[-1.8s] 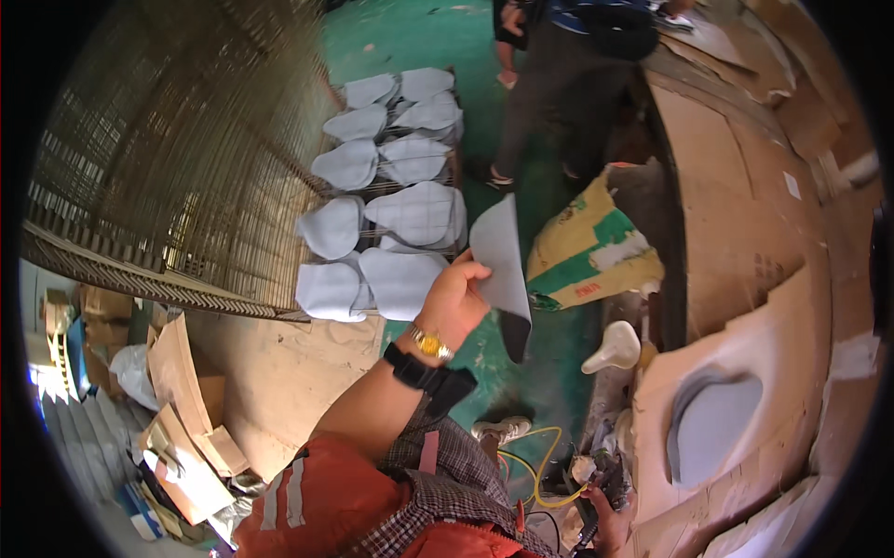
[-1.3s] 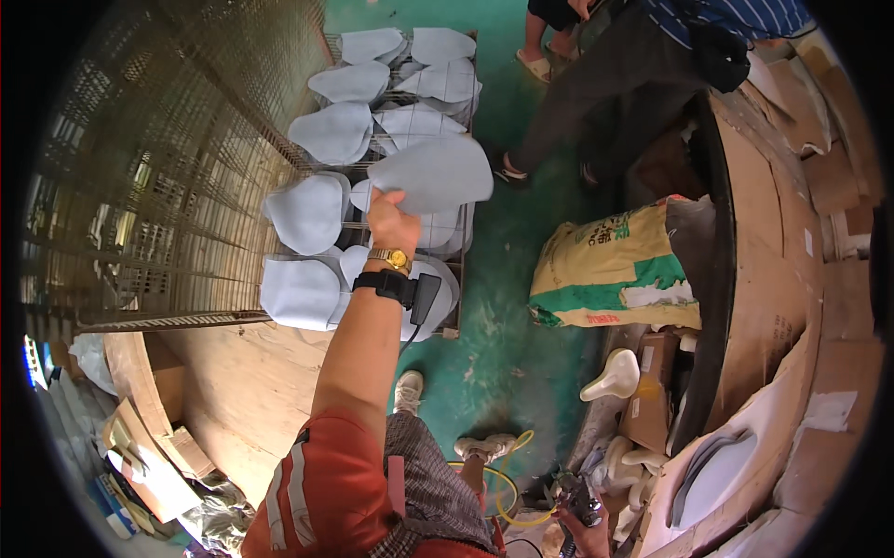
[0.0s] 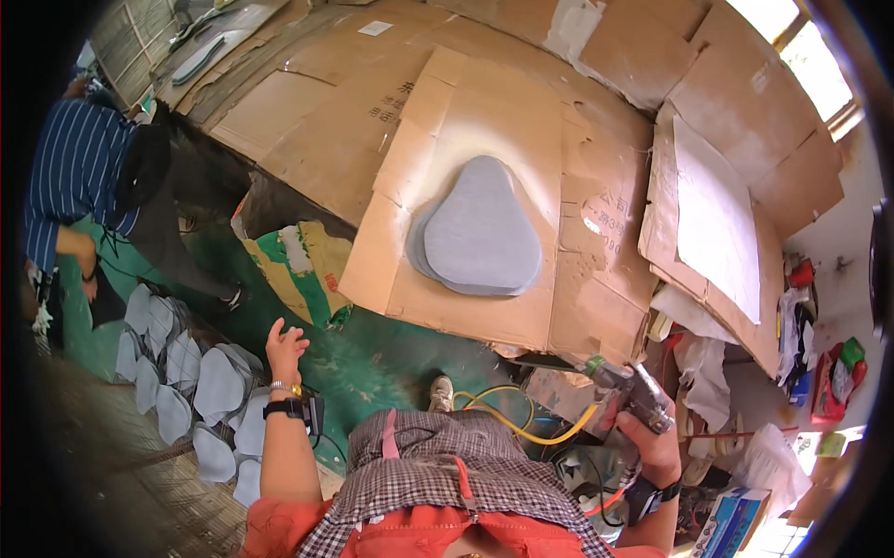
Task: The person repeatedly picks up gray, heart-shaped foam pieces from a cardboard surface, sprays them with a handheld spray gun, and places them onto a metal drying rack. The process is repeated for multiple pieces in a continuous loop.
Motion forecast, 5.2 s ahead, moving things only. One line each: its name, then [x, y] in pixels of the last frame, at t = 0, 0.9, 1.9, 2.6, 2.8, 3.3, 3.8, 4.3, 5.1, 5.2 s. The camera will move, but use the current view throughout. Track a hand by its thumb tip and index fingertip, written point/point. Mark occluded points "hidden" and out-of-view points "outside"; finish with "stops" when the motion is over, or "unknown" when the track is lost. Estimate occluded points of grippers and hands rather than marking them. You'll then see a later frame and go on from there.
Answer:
metal spray gun: [638, 393] [660, 369] [684, 381] [652, 400] [675, 403] [682, 412] [683, 391] [690, 417] [673, 398] [673, 409]
gray heart-shaped foam piece: [482, 232] [482, 232] [482, 232] [485, 228] [490, 230] [484, 228] [494, 195] [321, 201] [302, 249] [304, 247]
left hand: [293, 328]/[286, 320] [310, 348]/[305, 336] [402, 260]/[402, 254] [424, 251]/[419, 243] [427, 249]/[425, 244] [435, 255]/[430, 240] [460, 196]/[455, 172] [274, 211]/[269, 172] [258, 256]/[249, 221] [261, 254]/[252, 220]
right hand: [621, 412]/[627, 368] [635, 388]/[641, 360] [661, 401]/[665, 370] [642, 427]/[649, 378] [658, 421]/[665, 381] [662, 433]/[670, 393] [666, 412]/[669, 375] [670, 440]/[680, 394] [655, 417]/[657, 395] [653, 428]/[662, 395]

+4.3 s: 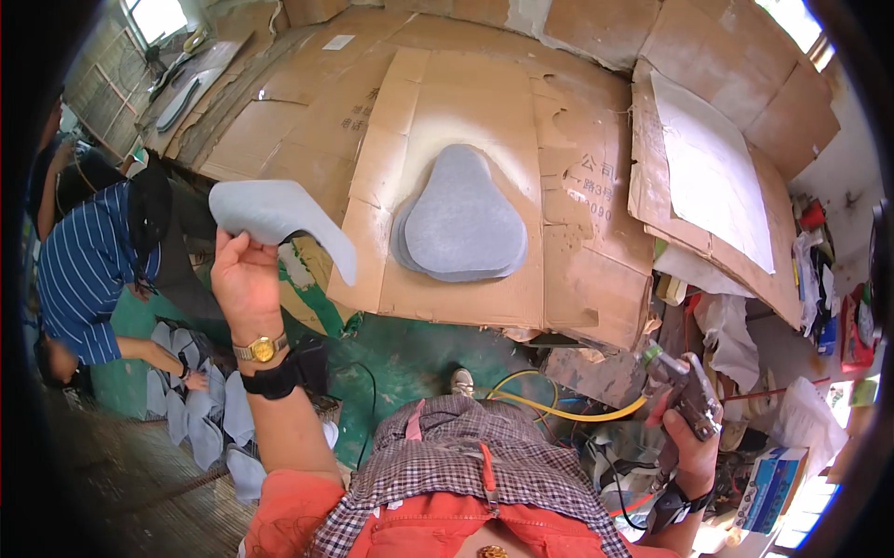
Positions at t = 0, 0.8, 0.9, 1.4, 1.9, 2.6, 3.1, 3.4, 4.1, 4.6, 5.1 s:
metal spray gun: [689, 388] [663, 368] [667, 380] [647, 361] [648, 391] [657, 409] [654, 422] [517, 437] [330, 455] [457, 413] [592, 379]
gray heart-shaped foam piece: [284, 216] [280, 264] [282, 261] [286, 268] [287, 275] [288, 275] [243, 322] [238, 388] [283, 498] stops
left hand: [245, 232]/[237, 199] [243, 274]/[232, 244] [244, 272]/[234, 243] [250, 275]/[240, 246] [250, 282]/[240, 254] [242, 288]/[233, 260] [205, 352]/[193, 332] [228, 421]/[215, 418] [310, 521]/[312, 518] [322, 319]/[319, 312] [419, 240]/[418, 236]
right hand: [665, 416]/[677, 363] [642, 391]/[646, 366] [643, 404]/[654, 365] [626, 386]/[633, 346] [628, 416]/[639, 363] [639, 437]/[654, 381] [635, 445]/[654, 399] [506, 465]/[508, 434] [341, 473]/[337, 457] [452, 440]/[450, 399] [574, 399]/[579, 376]

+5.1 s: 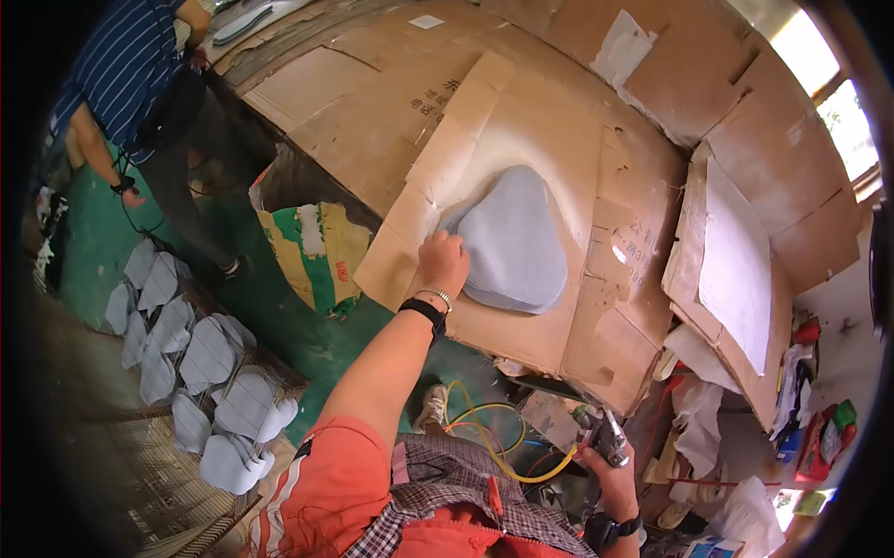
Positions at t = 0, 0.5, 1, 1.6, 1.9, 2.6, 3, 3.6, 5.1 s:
metal spray gun: [605, 437] [560, 395] [471, 389] [410, 407] [435, 406] [677, 418] [692, 441] [685, 410] [663, 446]
gray heart-shaped foam piece: [511, 241] [477, 220] [201, 325] [237, 399] stops
left hand: [462, 249]/[461, 244] [459, 213]/[464, 204] [186, 346]/[182, 331] [280, 441]/[279, 446] [265, 391]/[260, 385] [495, 292]/[494, 274] [320, 276]/[320, 272] [348, 291]/[347, 287] [443, 255]/[443, 240]
right hand: [584, 452]/[592, 431] [547, 416]/[550, 394] [464, 409]/[464, 391] [412, 425]/[410, 406] [423, 433]/[428, 396] [664, 438]/[666, 399] [674, 458]/[682, 418] [667, 423]/[665, 410] [644, 471]/[657, 423]

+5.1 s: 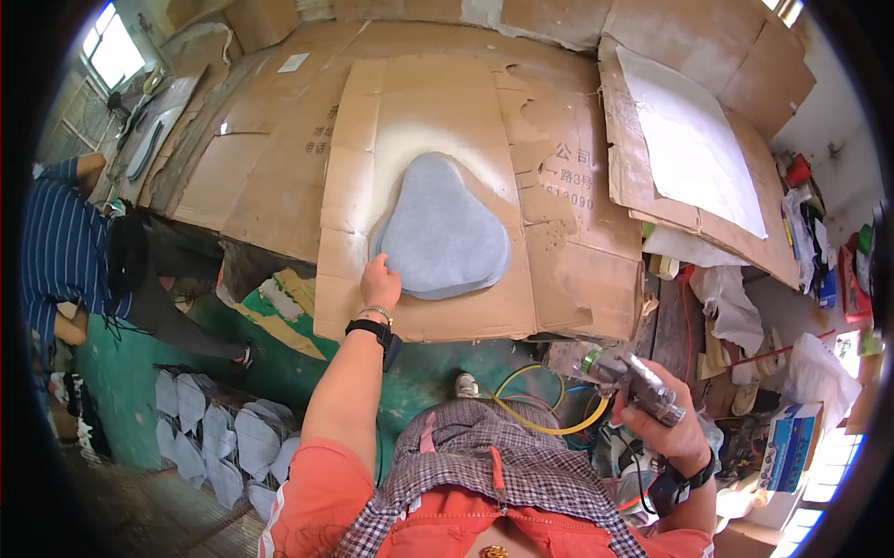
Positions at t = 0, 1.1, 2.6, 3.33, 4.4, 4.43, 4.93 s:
metal spray gun: [637, 385] [671, 392] [648, 375] [650, 401] [649, 424] [644, 431] [669, 408]
gray heart-shaped foam piece: [443, 230] [442, 229] [238, 342] [251, 326] [237, 352] [236, 356] [234, 402]
left hand: [389, 271]/[384, 258] [393, 257]/[388, 250] [193, 347]/[180, 327] [211, 344]/[193, 317] [204, 377]/[188, 357] [203, 381]/[188, 361] [210, 428]/[193, 414]
right hand: [623, 418]/[623, 362] [653, 425]/[657, 368] [624, 398]/[620, 382] [628, 433]/[642, 368] [633, 454]/[648, 391] [628, 461]/[641, 397] [651, 427]/[646, 413]

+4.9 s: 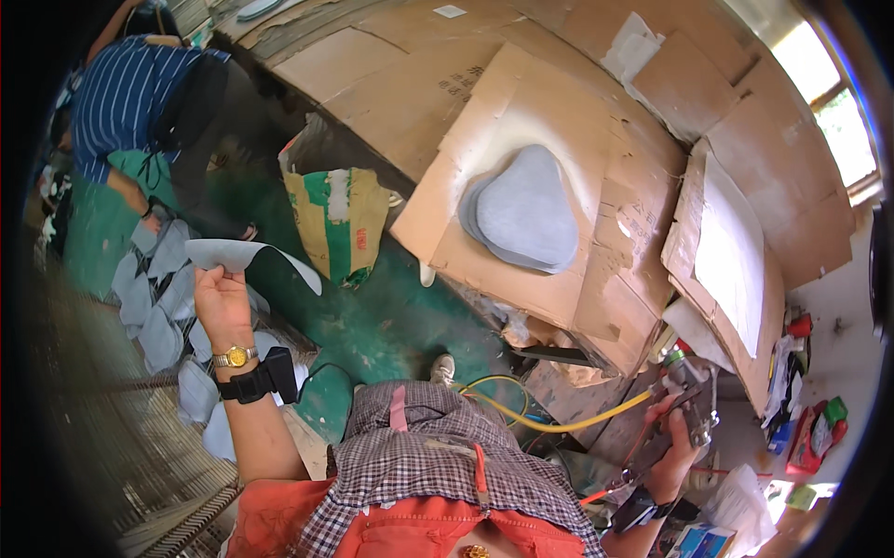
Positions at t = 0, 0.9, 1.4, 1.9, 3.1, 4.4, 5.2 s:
metal spray gun: [691, 402] [395, 330] [471, 341] [616, 369] [435, 331] [450, 323] [647, 352]
gray heart-shaped foam piece: [254, 258] [170, 385] [185, 374] stops
gray heart-shaped foam piece: [527, 209] [527, 209] [527, 209] [528, 213] [235, 330] [224, 318] [224, 318]
left hand: [220, 267]/[208, 243] [191, 404]/[185, 404] [294, 278]/[290, 272] [479, 223]/[477, 217] [215, 333]/[204, 322] [293, 308]/[291, 309] [427, 218]/[421, 215]
right hand: [676, 413]/[671, 404] [402, 360]/[400, 349] [464, 367]/[467, 343] [598, 381]/[603, 363] [432, 352]/[428, 333] [440, 347]/[447, 318] [633, 367]/[640, 338]

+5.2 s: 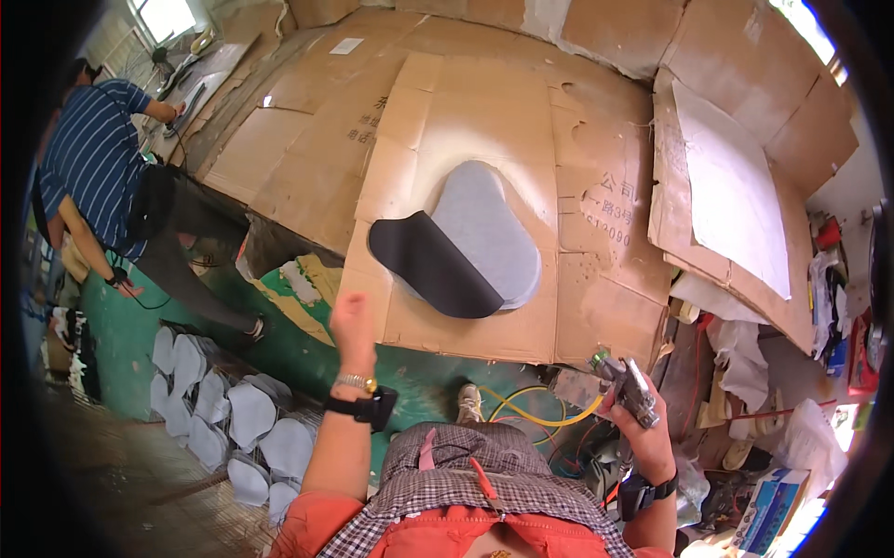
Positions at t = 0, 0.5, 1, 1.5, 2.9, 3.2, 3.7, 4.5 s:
metal spray gun: [630, 388] [645, 386] [648, 403] [637, 436] [655, 409] [673, 372] [669, 406] [685, 404]
gray heart-shaped foam piece: [436, 265] [449, 253] [473, 241] stops
left hand: [363, 296]/[358, 293] [469, 247]/[458, 245] [407, 285]/[399, 269] [342, 315]/[338, 305] [415, 276]/[411, 263] [418, 276]/[412, 264] [411, 271]/[408, 271] [424, 276]/[421, 273]
right hand: [612, 412]/[621, 369] [624, 406]/[635, 366] [631, 428]/[637, 378] [622, 464]/[628, 407] [632, 434]/[643, 377] [648, 401]/[660, 343] [649, 435]/[661, 382] [666, 433]/[677, 386]

